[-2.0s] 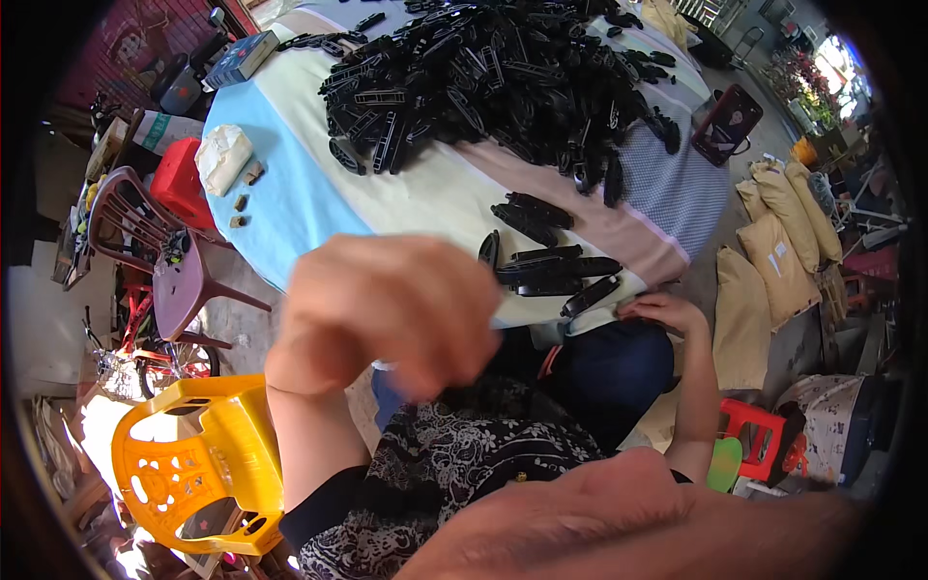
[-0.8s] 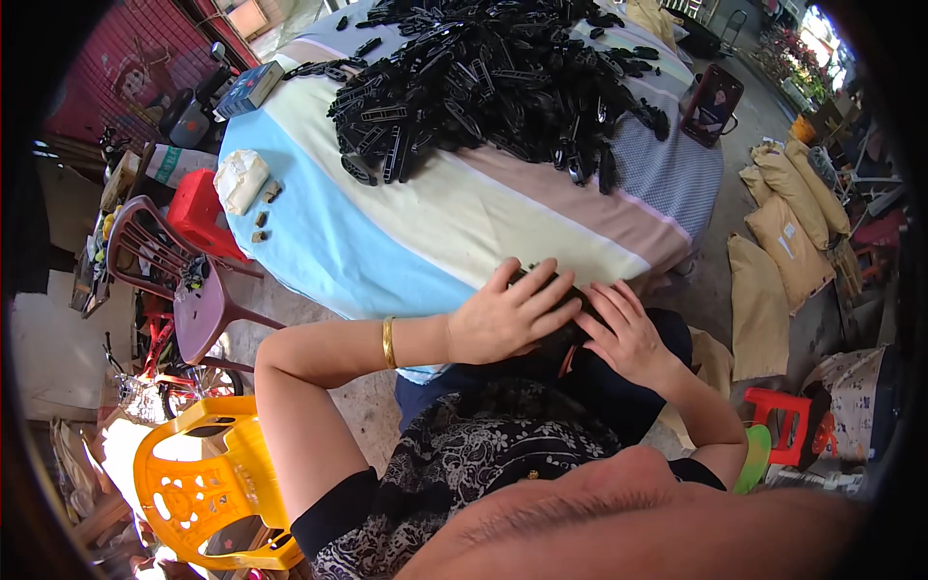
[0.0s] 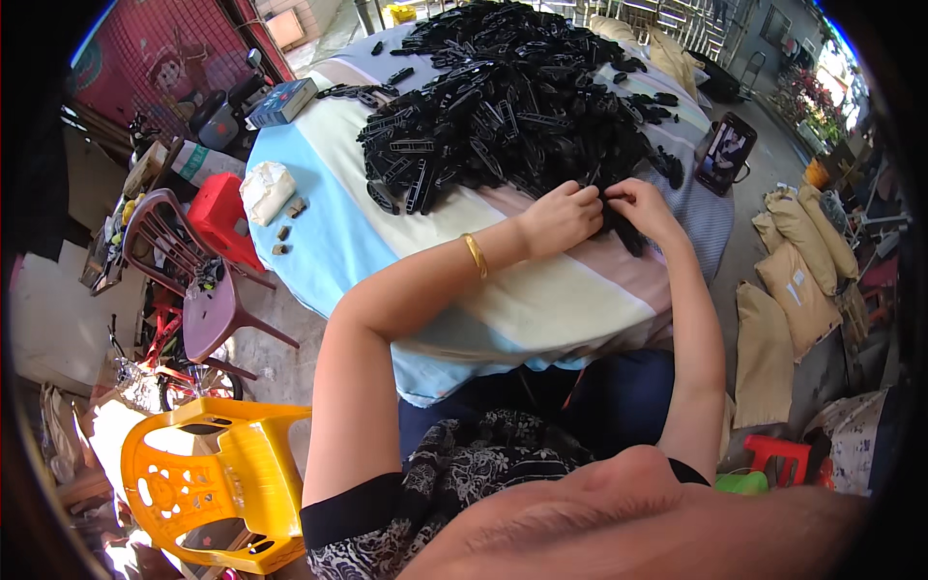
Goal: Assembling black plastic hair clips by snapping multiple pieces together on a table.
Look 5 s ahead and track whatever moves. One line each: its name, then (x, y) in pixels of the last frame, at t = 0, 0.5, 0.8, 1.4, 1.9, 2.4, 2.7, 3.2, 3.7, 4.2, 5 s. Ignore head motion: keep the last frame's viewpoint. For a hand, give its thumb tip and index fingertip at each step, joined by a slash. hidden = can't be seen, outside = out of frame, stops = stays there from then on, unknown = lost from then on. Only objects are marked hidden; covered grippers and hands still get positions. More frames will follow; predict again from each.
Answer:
black plastic hair clip: hidden (560, 225) (567, 227) (570, 221) (561, 215) (561, 238) (571, 235) (572, 254) (549, 293) stops
left hand: (581, 228)/(585, 219) (570, 219)/(564, 206) (572, 235)/(575, 215) (568, 232)/(572, 223) (566, 228)/(567, 218) (564, 215)/(571, 235) (568, 244)/(574, 240) (561, 271)/(567, 255) (526, 202)/(548, 177) (571, 251)/(572, 230) (563, 211)/(579, 206)
right hand: (609, 197)/(605, 186) (619, 196)/(620, 178) (611, 201)/(625, 192) (594, 218)/(594, 210) (582, 227)/(585, 221) (592, 242)/(585, 232) (593, 248)/(587, 236) (587, 268)/(585, 248) (586, 239)/(585, 221) (588, 228)/(596, 216) (592, 231)/(594, 219)

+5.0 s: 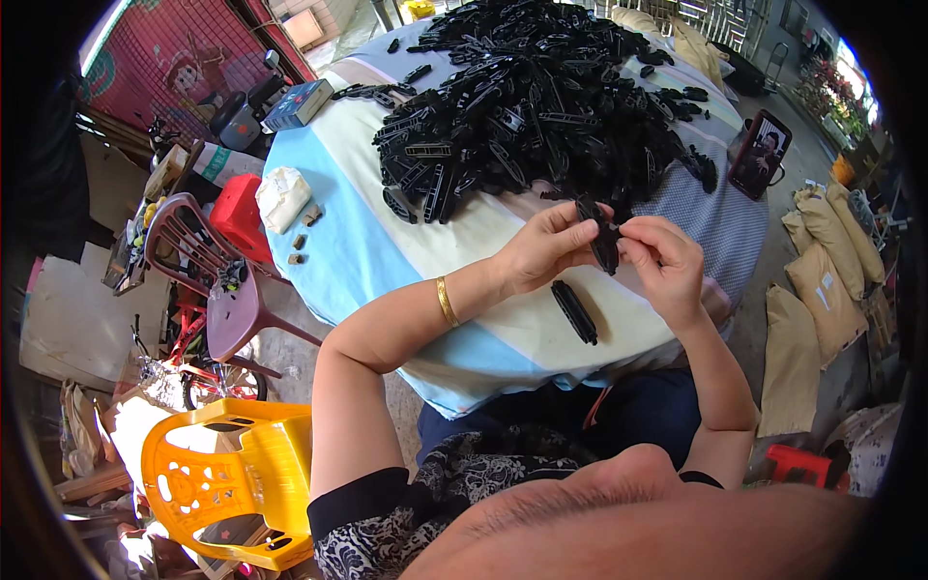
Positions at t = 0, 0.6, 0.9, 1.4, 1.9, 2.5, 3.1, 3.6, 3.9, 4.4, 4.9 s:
black plastic hair clip: (597, 235) (594, 249) (607, 257) (588, 326) stops
black plastic hair clip: hidden hidden hidden hidden (591, 235) (594, 231) (602, 226) (601, 251) (601, 244) (609, 316) (612, 324)
black plastic hair clip: hidden hidden hidden hidden hidden hidden hidden hidden hidden (658, 248) (601, 245)
left hand: (590, 223)/(607, 216) (602, 254)/(608, 260) (594, 279)/(606, 255) (574, 219)/(589, 194) (584, 252)/(595, 224) (595, 249)/(601, 226) (589, 208)/(605, 210) (604, 242)/(610, 246) (596, 268)/(610, 240) (609, 326)/(622, 298) (598, 241)/(605, 231)
right hand: (621, 245)/(623, 233) (620, 262)/(614, 250) (612, 268)/(614, 240) (607, 246)/(613, 231) (630, 233)/(630, 213) (615, 239)/(620, 224) (624, 234)/(626, 220) (617, 259)/(615, 242) (613, 260)/(617, 229) (666, 258)/(668, 229) (629, 257)/(642, 233)

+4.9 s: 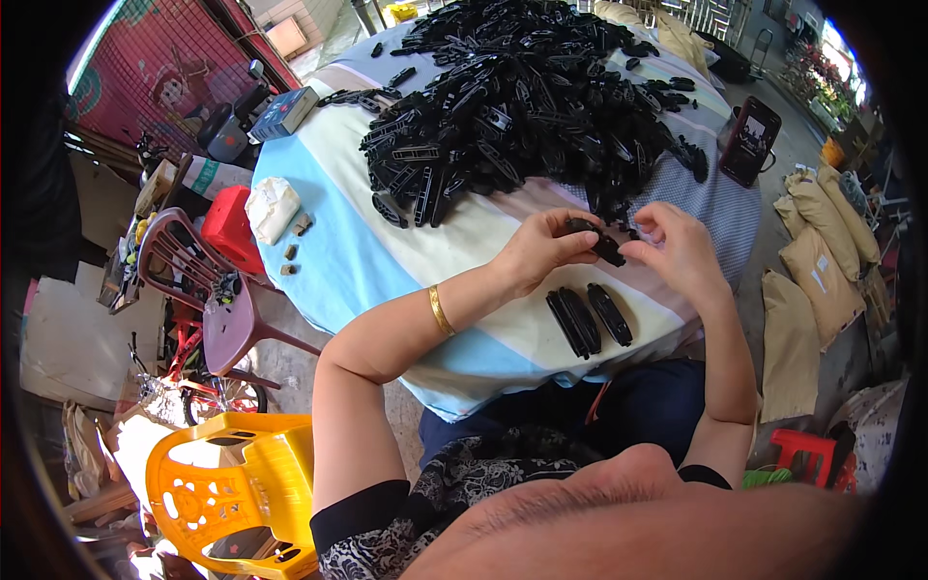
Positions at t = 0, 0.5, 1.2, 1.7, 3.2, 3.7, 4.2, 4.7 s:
black plastic hair clip: (594, 241) (601, 242) (591, 226) (604, 246) (598, 295) stops
black plastic hair clip: hidden hidden hidden hidden hidden (606, 239) (596, 221) (605, 218)
left hand: (592, 237)/(598, 226) (592, 253)/(599, 229) (582, 210)/(595, 203) (596, 238)/(603, 246) (595, 210)/(608, 199) (582, 245)/(606, 216) (586, 234)/(590, 215) (591, 201)/(605, 190)
right hand: (624, 251)/(635, 226) (623, 246)/(619, 227) (615, 253)/(610, 235) (618, 261)/(610, 250) (650, 239)/(652, 228) (639, 221)/(645, 214) (616, 234)/(617, 228) (613, 238)/(612, 232)

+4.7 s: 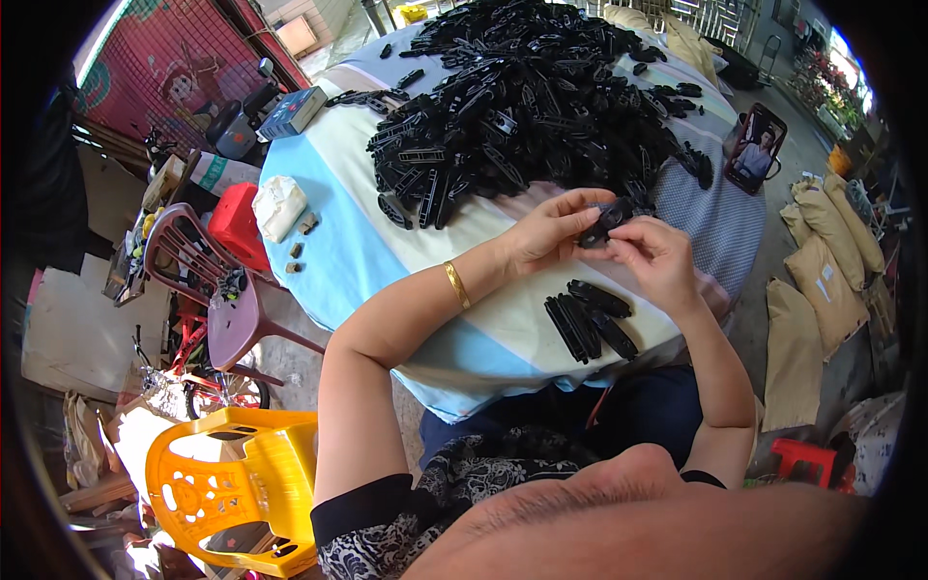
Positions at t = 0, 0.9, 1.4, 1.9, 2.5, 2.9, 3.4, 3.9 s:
black plastic hair clip: (605, 223) (589, 234) (595, 268) (589, 293) stops
black plastic hair clip: hidden hidden hidden hidden (598, 221) (601, 221) (594, 245) (601, 241)
left hand: (593, 205)/(608, 195) (596, 255)/(606, 230) (591, 265)/(598, 231) (572, 225)/(595, 196) (596, 233)/(600, 209) (600, 234)/(602, 209) (594, 212)/(609, 214) (597, 250)/(606, 241)
right hand: (615, 244)/(613, 238) (616, 251)/(612, 238) (618, 269)/(615, 243) (637, 228)/(635, 216) (620, 233)/(625, 218) (617, 231)/(623, 221) (612, 248)/(617, 231) (611, 255)/(614, 231)

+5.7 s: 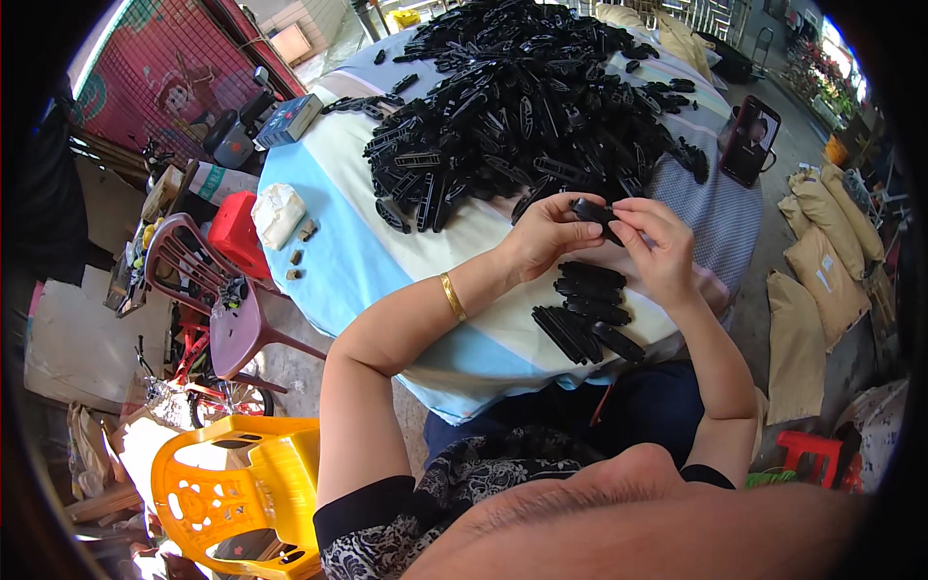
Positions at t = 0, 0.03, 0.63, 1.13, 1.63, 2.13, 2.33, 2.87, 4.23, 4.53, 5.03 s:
black plastic hair clip: (594, 215) (594, 215) (597, 228) (585, 245) (604, 242) (630, 303) stops
black plastic hair clip: hidden hidden hidden hidden hidden hidden (579, 202) (604, 221) (583, 244) (594, 237) (604, 233)
left hand: (592, 227)/(599, 201) (592, 227)/(598, 201) (585, 201)/(600, 195) (596, 228)/(603, 241) (595, 261)/(607, 230) (581, 239)/(592, 226) (560, 232)/(573, 221) (585, 217)/(593, 195) (590, 211)/(598, 223) (598, 244)/(606, 233) (593, 256)/(603, 224)
right hand: (615, 224)/(617, 213) (616, 225)/(618, 214) (626, 223)/(626, 212) (616, 246)/(612, 236) (608, 258)/(609, 222) (638, 218)/(639, 203) (638, 226)/(638, 213) (623, 221)/(627, 211) (615, 252)/(609, 241) (618, 248)/(612, 233) (607, 239)/(609, 212)

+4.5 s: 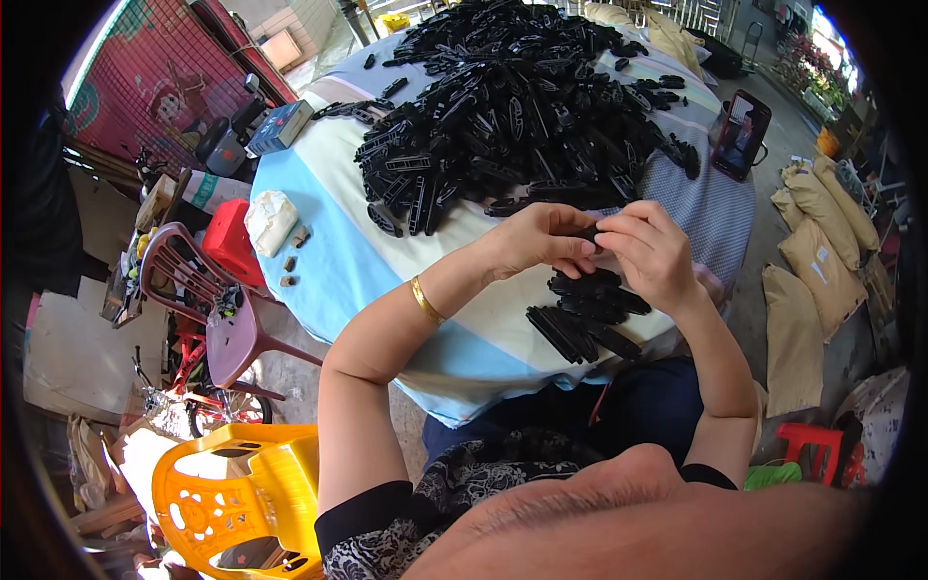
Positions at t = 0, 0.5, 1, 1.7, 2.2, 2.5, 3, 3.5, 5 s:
black plastic hair clip: (584, 235) (595, 231) (585, 263) stops
black plastic hair clip: hidden hidden hidden (575, 217) (582, 215) (582, 214) (583, 224) (589, 231) (607, 271)
left hand: (590, 242)/(598, 231) (586, 255)/(595, 222) (529, 216)/(525, 189) (575, 208)/(572, 202) (581, 219)/(585, 196) (580, 229)/(587, 201) (573, 205)/(592, 210) (589, 239)/(596, 231) (565, 208)/(565, 183)
right hand: (610, 245)/(604, 231) (600, 237)/(601, 210) (625, 216)/(629, 206) (620, 216)/(630, 203) (612, 218)/(612, 210) (609, 222)/(610, 215) (612, 228)/(607, 224) (609, 238)/(605, 226) (626, 209)/(630, 197)

